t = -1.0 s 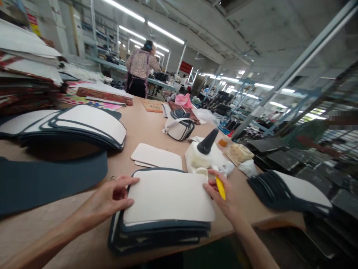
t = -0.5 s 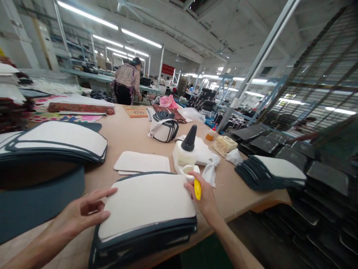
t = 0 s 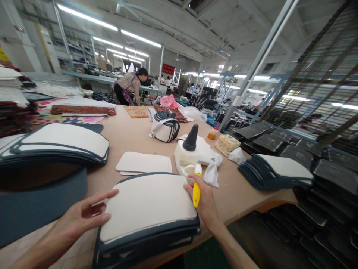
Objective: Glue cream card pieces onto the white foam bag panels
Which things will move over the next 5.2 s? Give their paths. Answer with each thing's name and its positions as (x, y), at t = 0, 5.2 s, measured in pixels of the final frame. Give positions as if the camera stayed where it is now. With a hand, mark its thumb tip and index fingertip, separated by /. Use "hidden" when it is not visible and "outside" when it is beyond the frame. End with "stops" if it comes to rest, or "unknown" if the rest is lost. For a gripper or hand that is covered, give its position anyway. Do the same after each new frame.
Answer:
cream card piece: (149, 205) (58, 141)
left hand: (112, 211)/(116, 192) (117, 174)/(129, 169)

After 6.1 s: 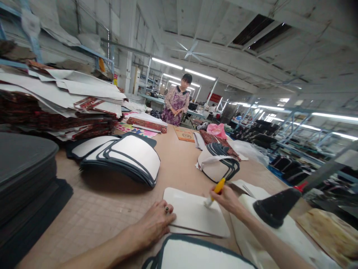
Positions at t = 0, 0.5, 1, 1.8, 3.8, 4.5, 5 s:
yellow-handled glue brush: (216, 191) (225, 210) (226, 253) outside outside outside outside
cream card piece: (196, 211) (196, 211) (196, 211) (196, 211) (246, 229) outside outside
left hand: (167, 229)/(172, 224) (163, 216)/(166, 218) unknown
right hand: (207, 191)/(208, 195) (214, 209)/(216, 212) (217, 258)/(216, 266) outside (325, 236)/(316, 206) outside outside

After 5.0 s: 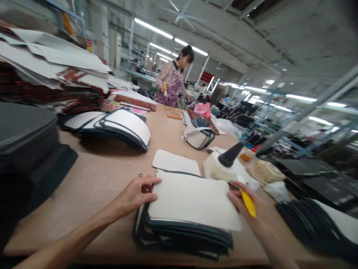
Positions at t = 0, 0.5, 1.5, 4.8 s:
yellow-handled glue brush: (248, 202) (239, 203) (231, 204) (261, 173)
cream card piece: (195, 201) (188, 197) (191, 198) (185, 122)
dark-edged white foam bag panel: (189, 226) (189, 226) (189, 226) (185, 123)
left hand: (158, 197)/(164, 184) (157, 189)/(159, 177) (157, 196)/(162, 182) (156, 56)/(150, 52)
right hand: (230, 193)/(232, 185) (225, 196)/(224, 189) (220, 195)/(221, 191) (241, 167)/(249, 147)

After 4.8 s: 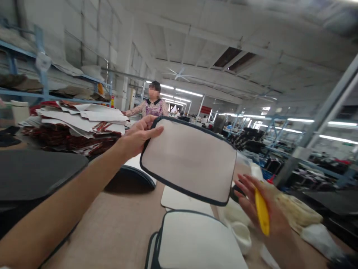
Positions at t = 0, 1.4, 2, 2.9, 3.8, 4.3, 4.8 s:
yellow-handled glue brush: (261, 207) (187, 181) (187, 183) (191, 197) (235, 224) (242, 200) (216, 194)
cream card piece: (189, 159) (142, 163) stops
cream card piece: (186, 202) (186, 202) (186, 202) (186, 202) (186, 202) (190, 201) (190, 192)
dark-edged white foam bag panel: (189, 161) (142, 165) stops
left hand: (166, 129)/(162, 123) (168, 203)/(169, 209) (166, 200)/(167, 205) (185, 252)/(194, 262) (163, 226)/(172, 238) (170, 211)/(173, 201) (170, 190)/(171, 193)
right hand: (241, 201)/(246, 181) (181, 179)/(182, 184) (184, 183)/(186, 188) (184, 200)/(185, 206) (220, 228)/(223, 236) (229, 196)/(223, 192) (207, 199)/(204, 186)

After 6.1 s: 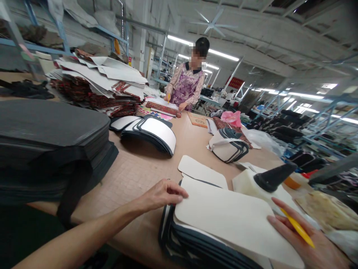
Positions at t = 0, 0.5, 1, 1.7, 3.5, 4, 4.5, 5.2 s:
yellow-handled glue brush: (295, 226) (297, 233) (289, 238) (277, 235) hidden hidden (251, 220) (325, 193)
cream card piece: (229, 219) (227, 219) (216, 210) (211, 208) stops
left hand: (184, 202)/(189, 198) (181, 205)/(187, 193) (184, 195)/(185, 186) (182, 194)/(183, 185) (223, 212)/(233, 206) unknown
right hand: (269, 214)/(271, 201) (269, 217)/(273, 207) (266, 224)/(263, 209) (260, 224)/(257, 212) unknown

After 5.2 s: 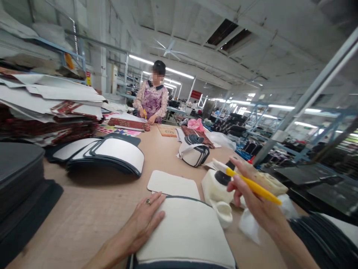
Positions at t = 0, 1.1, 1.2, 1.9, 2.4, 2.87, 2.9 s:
yellow-handled glue brush: (249, 183) (246, 207) (250, 215) (251, 214) (240, 197) (253, 226) (253, 229)
left hand: (162, 214)/(166, 199) (163, 200)/(164, 192) stops
right hand: (234, 181)/(229, 166) (238, 204)/(238, 209) (240, 209)/(238, 212) (245, 205)/(243, 217) (233, 189)/(238, 200) (247, 218)/(244, 218) (247, 221)/(244, 220)

